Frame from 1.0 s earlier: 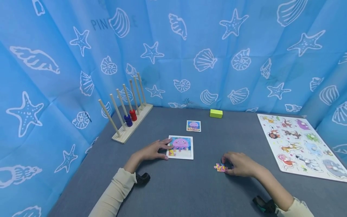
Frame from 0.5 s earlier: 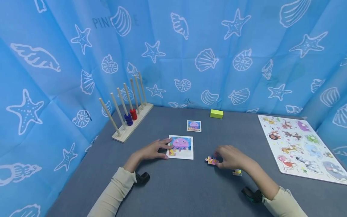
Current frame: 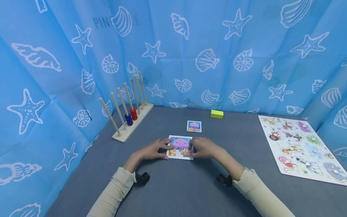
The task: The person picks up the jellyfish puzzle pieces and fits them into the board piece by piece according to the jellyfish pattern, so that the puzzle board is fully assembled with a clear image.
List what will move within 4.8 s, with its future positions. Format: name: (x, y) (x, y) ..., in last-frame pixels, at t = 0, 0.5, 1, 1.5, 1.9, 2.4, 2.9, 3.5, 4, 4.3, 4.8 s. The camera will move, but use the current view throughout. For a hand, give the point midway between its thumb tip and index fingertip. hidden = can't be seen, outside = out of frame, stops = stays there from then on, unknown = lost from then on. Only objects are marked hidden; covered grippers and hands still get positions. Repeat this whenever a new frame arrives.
orange and pink jigsaw piece: (187, 152) (179, 153) stops
blue, yellow and pink corner jigsaw piece: (237, 173) (237, 173) (237, 173) (237, 173) (237, 173) (237, 173) (237, 172) (236, 170) (236, 169) (229, 166) (193, 153)
right hand: (194, 152) (185, 152) (182, 153) (182, 154) (182, 154) (205, 160) (232, 168) (236, 171) (240, 172) (233, 168) (199, 153)

